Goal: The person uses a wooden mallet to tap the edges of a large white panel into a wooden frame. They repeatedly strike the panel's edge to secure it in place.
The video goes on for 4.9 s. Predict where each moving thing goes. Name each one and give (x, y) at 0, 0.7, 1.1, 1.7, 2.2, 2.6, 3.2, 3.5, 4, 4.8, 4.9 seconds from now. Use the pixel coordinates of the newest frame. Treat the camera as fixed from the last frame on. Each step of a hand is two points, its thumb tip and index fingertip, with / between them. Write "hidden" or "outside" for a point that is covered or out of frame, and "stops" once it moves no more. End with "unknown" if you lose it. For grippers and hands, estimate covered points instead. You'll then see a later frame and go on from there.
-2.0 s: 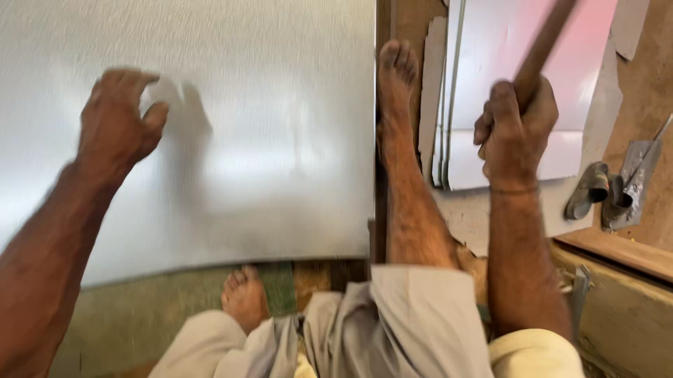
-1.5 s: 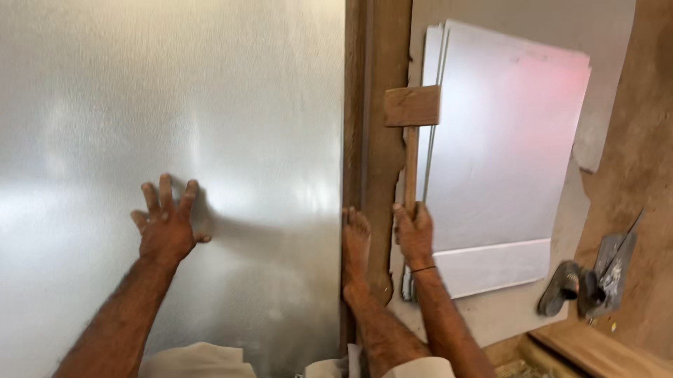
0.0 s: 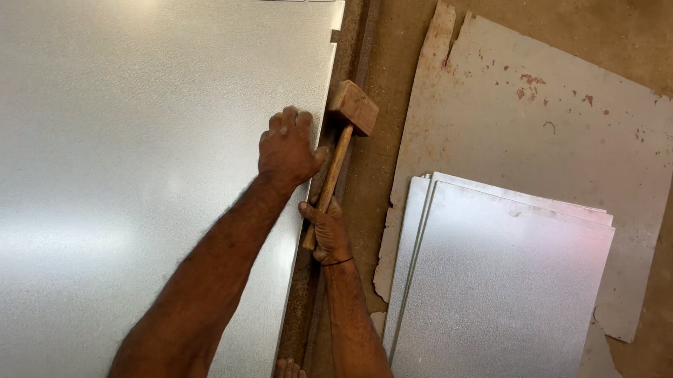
wooden mallet: (348, 128) (406, 73) (413, 24) (397, 3) (390, 0) (404, 30) (355, 60) (365, 61) (377, 32) (398, 64) (387, 42)
left hand: (319, 154)/(303, 124) (316, 134)/(317, 106) (325, 141)/(322, 106) (319, 143)/(317, 108) (319, 140)/(316, 107) (315, 128)/(315, 103) (321, 133)/(311, 108) (320, 129)/(312, 106) (327, 137)/(314, 107) (319, 128)/(314, 110) (319, 128)/(314, 112)
right hand: (301, 200)/(312, 198) (351, 170)/(358, 177) (387, 141)/(381, 146) (387, 95)/(392, 90) (377, 121)/(382, 114) (367, 144)/(369, 140) (340, 144)/(343, 143) (347, 142)/(342, 139) (355, 125)/(349, 118) (350, 162)/(360, 150) (353, 142)/(351, 139)

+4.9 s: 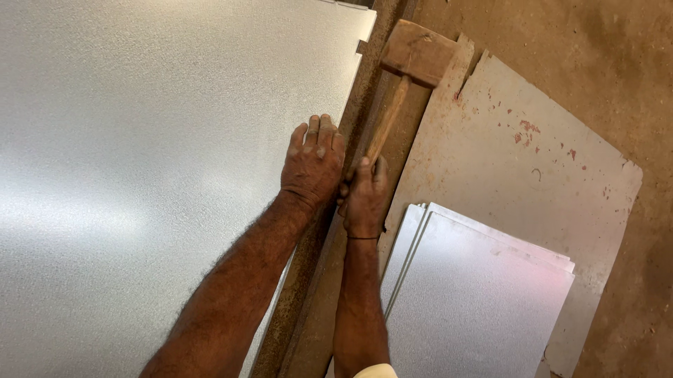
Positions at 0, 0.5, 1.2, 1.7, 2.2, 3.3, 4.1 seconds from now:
wooden mallet: (408, 77) (393, 81) (388, 147) (382, 144) (376, 121) (397, 98) (397, 98)
left hand: (333, 144)/(330, 130) (331, 145)/(330, 132) (326, 124)/(330, 113) (326, 106)/(331, 99) (318, 114)/(324, 90) (323, 64)/(314, 56) (327, 58)/(314, 57)
right hand: (365, 160)/(361, 158) (367, 158)/(360, 153) (374, 164)/(387, 167) (369, 156)/(380, 158) (369, 125)/(377, 131) (352, 72)/(350, 70) (349, 68)/(346, 66)

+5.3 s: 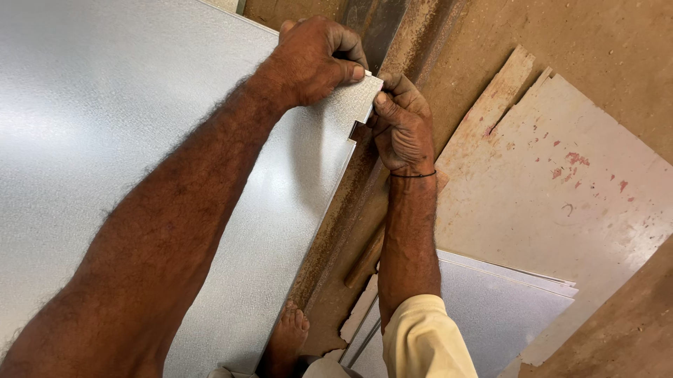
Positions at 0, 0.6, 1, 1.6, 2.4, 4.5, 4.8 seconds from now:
wooden mallet: (370, 252) (370, 252) (406, 198) (430, 144) (424, 147) (477, 143) (479, 157)
right hand: (379, 93)/(379, 81) (381, 122)/(387, 95) (367, 236)/(386, 233) (399, 212)/(397, 196) (401, 215)/(380, 207) (430, 179)/(447, 181) (434, 188)/(447, 188)

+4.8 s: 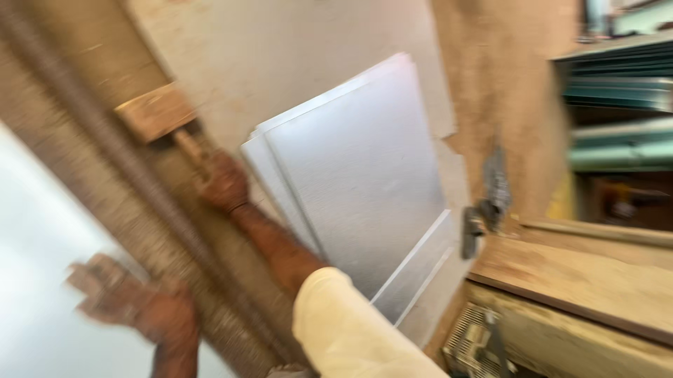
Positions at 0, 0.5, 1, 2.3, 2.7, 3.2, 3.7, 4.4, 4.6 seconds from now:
wooden mallet: (170, 124) (173, 209) (106, 175) (204, 264) (332, 305) (234, 350) (225, 257) (225, 193) (138, 240)
left hand: (162, 273)/(95, 261) (149, 351)/(68, 359) outside outside outside outside (182, 376)/outside (132, 308)/(54, 280) (125, 294)/(44, 261)
right hand: (196, 169)/(209, 156) (211, 267)/(212, 268) (110, 212)/(119, 201) (240, 367)/(238, 350) outside outside (255, 344)/(252, 337) (218, 298)/(213, 275) (184, 279)/(187, 268)

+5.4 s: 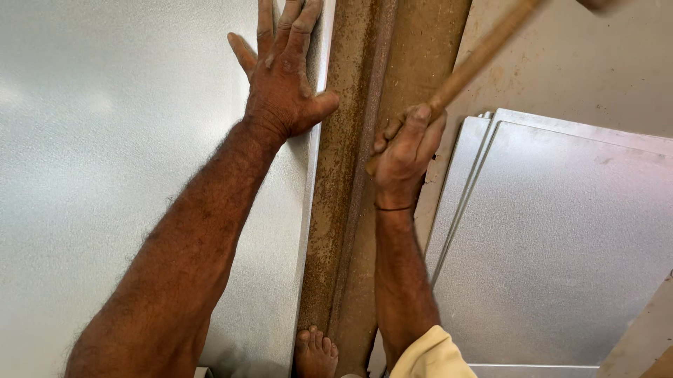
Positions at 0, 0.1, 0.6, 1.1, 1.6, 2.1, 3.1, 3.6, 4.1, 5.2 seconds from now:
wooden mallet: (486, 50) (405, 62) outside (430, 91) (486, 200) outside outside outside (357, 349) (367, 333)
left hand: (332, 99)/(317, 2) (332, 99)/(318, 3) (324, 65)/outside (314, 290)/(291, 250) (316, 268)/(283, 227) (341, 281)/(289, 250) (160, 358)/(150, 317) (311, 278)/(288, 221) (320, 266)/(290, 222) (322, 267)/(286, 231)
right hand: (412, 97)/(396, 101) (403, 92)/(387, 97) (388, 115)/(379, 121) (399, 191)/(397, 195) (399, 303)/(400, 299) outside outside outside outside/(333, 349) (347, 359)/(347, 336)

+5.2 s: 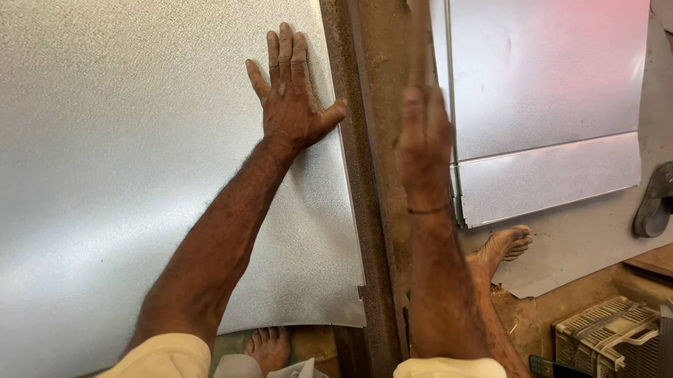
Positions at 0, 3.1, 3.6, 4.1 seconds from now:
wooden mallet: (419, 42) (448, 216) (559, 284) (375, 94)
right hand: (411, 91)/(400, 98) (426, 301)/(431, 298) (454, 280)/(458, 256) (398, 205)/(414, 188)

